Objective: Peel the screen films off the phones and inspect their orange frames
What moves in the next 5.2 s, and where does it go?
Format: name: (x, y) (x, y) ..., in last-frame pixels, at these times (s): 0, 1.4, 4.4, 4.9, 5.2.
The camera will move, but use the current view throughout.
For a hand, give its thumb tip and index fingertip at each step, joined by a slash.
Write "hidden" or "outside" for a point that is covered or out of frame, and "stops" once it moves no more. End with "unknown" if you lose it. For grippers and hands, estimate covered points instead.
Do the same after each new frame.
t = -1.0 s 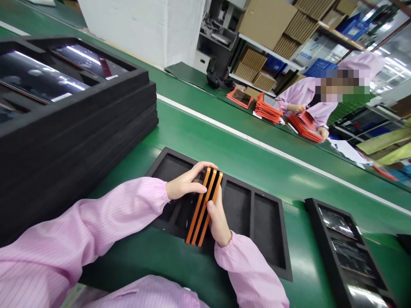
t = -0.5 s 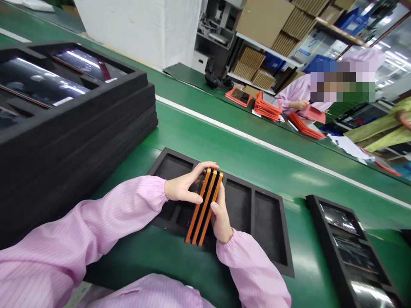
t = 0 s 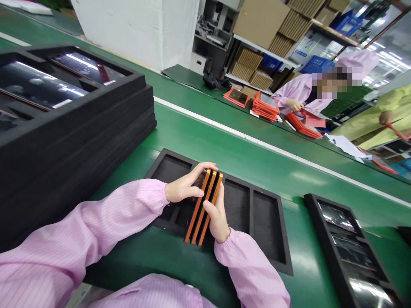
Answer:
stack of three orange-framed phones: (204, 206) (206, 211) (215, 229) (215, 215) (215, 209)
left hand: (206, 197)/(216, 170) (210, 205)/(220, 177) (211, 265)/(231, 203) (214, 249)/(230, 190) (217, 244)/(226, 184)
right hand: (204, 199)/(213, 176) (217, 197)/(216, 172) unknown

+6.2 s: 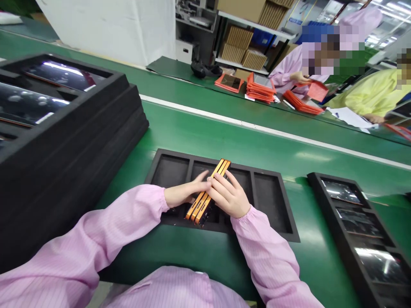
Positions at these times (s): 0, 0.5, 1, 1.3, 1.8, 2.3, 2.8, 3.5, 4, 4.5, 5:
stack of three orange-framed phones: (207, 192) (209, 185) (211, 193) (211, 192) (213, 194) (212, 194) (212, 194) (213, 196) (212, 196) (215, 192) (220, 214)
left hand: (210, 186)/(213, 168) (216, 209)/(219, 172) (215, 180)/(214, 173) (214, 178)/(212, 173) (217, 184)/(209, 174) (216, 182)/(210, 174) (216, 182)/(210, 174) (216, 187)/(212, 170) (218, 197)/(216, 170) (221, 215)/(210, 162) (210, 216)/(214, 176)
right hand: (211, 194)/(202, 191) (222, 174)/(232, 154) (213, 172)/(218, 162) (214, 171)/(217, 162) (216, 172)/(219, 163) (215, 171)/(218, 163) (216, 170)/(217, 163) (227, 179)/(226, 159) (232, 174)/(227, 160) (210, 191)/(225, 159) (195, 233)/(227, 187)

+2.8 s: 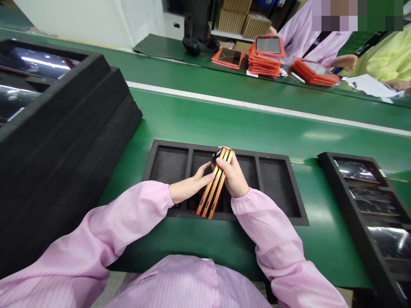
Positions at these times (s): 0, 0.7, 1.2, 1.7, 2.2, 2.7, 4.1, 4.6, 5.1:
stack of three orange-framed phones: (215, 183) (215, 186) (214, 186) (217, 182) (223, 205) (213, 209) (220, 211) (218, 216) (217, 194)
left hand: (217, 171)/(211, 162) (218, 177)/(213, 158) (220, 187)/(217, 158) (224, 205)/(210, 150) (214, 206)/(214, 165) (216, 219)/(221, 172) (218, 219)/(227, 184) (217, 214)/(229, 196) (211, 189)/(228, 198)
right hand: (216, 158)/(219, 150) (229, 166)/(228, 145) (235, 161)/(229, 146) (211, 181)/(226, 145) (198, 224)/(229, 176) (206, 239)/(217, 175) (234, 276)/(219, 244) (221, 171)/(211, 177) (214, 177)/(209, 185)

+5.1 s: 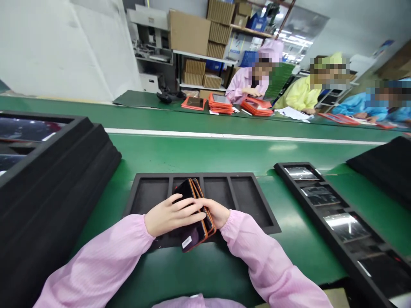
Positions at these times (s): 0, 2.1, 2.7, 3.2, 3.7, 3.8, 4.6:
stack of three orange-framed phones: (195, 216) (215, 234) (285, 220) (279, 209) (284, 208) (284, 208) (294, 209)
black foam four-slot tray: (202, 205) (238, 253) (305, 247) (299, 233) (305, 232) (304, 232) (248, 176)
left hand: (188, 211)/(203, 216) (195, 201)/(196, 188) (226, 204)/(230, 195) (223, 206)/(227, 199) (223, 207)/(228, 200) (223, 208)/(227, 201) (202, 219)/(209, 207)
right hand: (190, 200)/(187, 209) (317, 307)/(313, 298) outside outside outside outside (250, 205)/(256, 193)

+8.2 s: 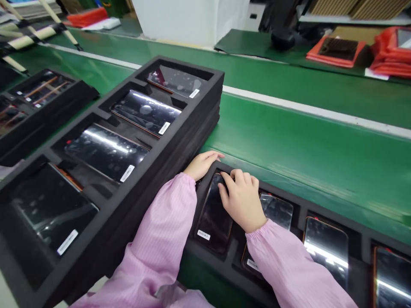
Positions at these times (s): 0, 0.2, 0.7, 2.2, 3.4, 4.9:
clear screen film with white label: (216, 214) (217, 213) (227, 214) (233, 230) (228, 254) (225, 252)
left hand: (217, 154)/(224, 157) (220, 154)/(227, 156) (218, 151)/(224, 152) (224, 181)/(234, 159) (223, 173)/(232, 167) (221, 174)/(231, 167)
right hand: (222, 182)/(223, 174) (220, 181)/(221, 173) (251, 196)/(249, 201) (260, 217)/(256, 225) (259, 255)/(258, 257) (252, 247)/(254, 258)

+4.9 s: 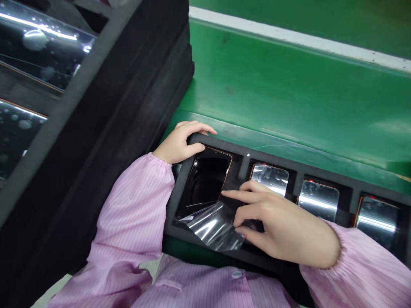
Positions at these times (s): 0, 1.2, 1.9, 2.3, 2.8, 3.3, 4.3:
clear screen film with white label: (213, 226) (201, 186) (191, 174) (204, 190) stops
clear screen film with white label: (268, 187) (268, 187) (268, 187) (268, 187) (268, 187) (268, 187) (290, 214)
left hand: (202, 146)/(215, 135) (200, 141)/(215, 134) (203, 160)/(219, 139) (198, 160)/(220, 139) (201, 156)/(217, 140) stops
right hand: (240, 223)/(241, 234) (211, 185)/(202, 172) (220, 201)/(203, 160) (241, 191)/(231, 151) (278, 186)/(277, 174) (265, 178)/(264, 169) (303, 193)/(302, 177)

